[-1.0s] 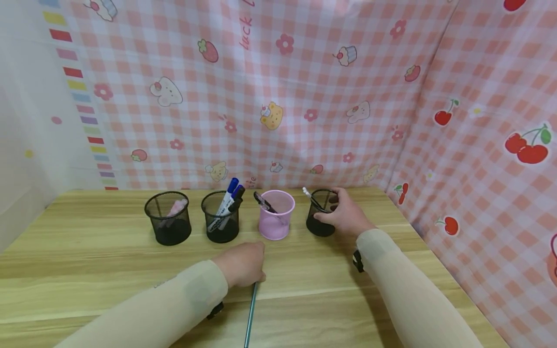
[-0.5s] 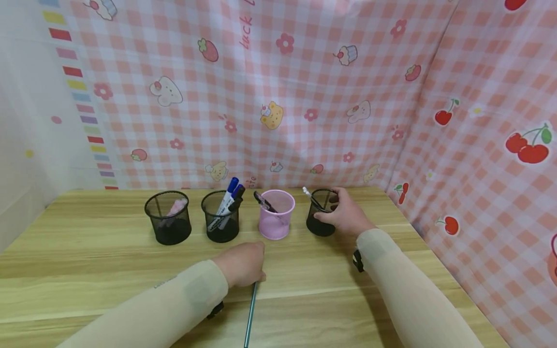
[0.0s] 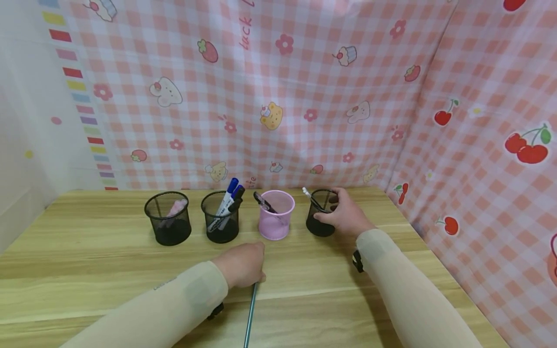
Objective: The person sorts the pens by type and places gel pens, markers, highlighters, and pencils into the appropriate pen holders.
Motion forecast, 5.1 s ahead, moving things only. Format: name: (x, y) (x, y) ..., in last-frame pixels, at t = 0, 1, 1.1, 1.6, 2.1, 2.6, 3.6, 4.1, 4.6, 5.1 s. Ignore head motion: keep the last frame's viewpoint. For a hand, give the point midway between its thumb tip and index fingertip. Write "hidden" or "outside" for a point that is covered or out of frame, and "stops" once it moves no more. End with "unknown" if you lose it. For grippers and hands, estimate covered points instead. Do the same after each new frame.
teal pencil with white eraser: (252, 304) (252, 304) (252, 304) (250, 304) (249, 301) (259, 282) (281, 218) (286, 197) (294, 189) (302, 193)
left hand: (262, 261) (262, 262) (262, 262) (262, 264) (261, 262) (269, 239) (263, 190) (265, 177) (271, 173) (280, 174)

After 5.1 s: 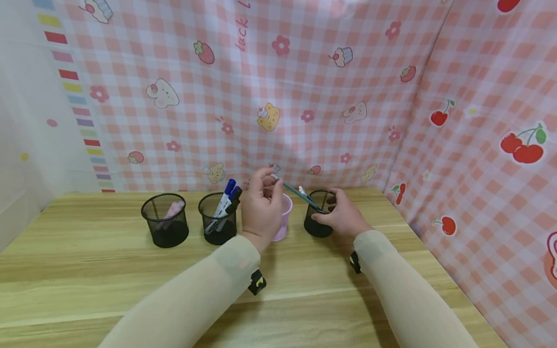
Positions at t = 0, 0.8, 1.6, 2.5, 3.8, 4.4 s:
teal pencil with white eraser: (299, 194) (307, 199) (313, 205) stops
left hand: (277, 175) (286, 183) (296, 192) (297, 191) (293, 227) (250, 246)

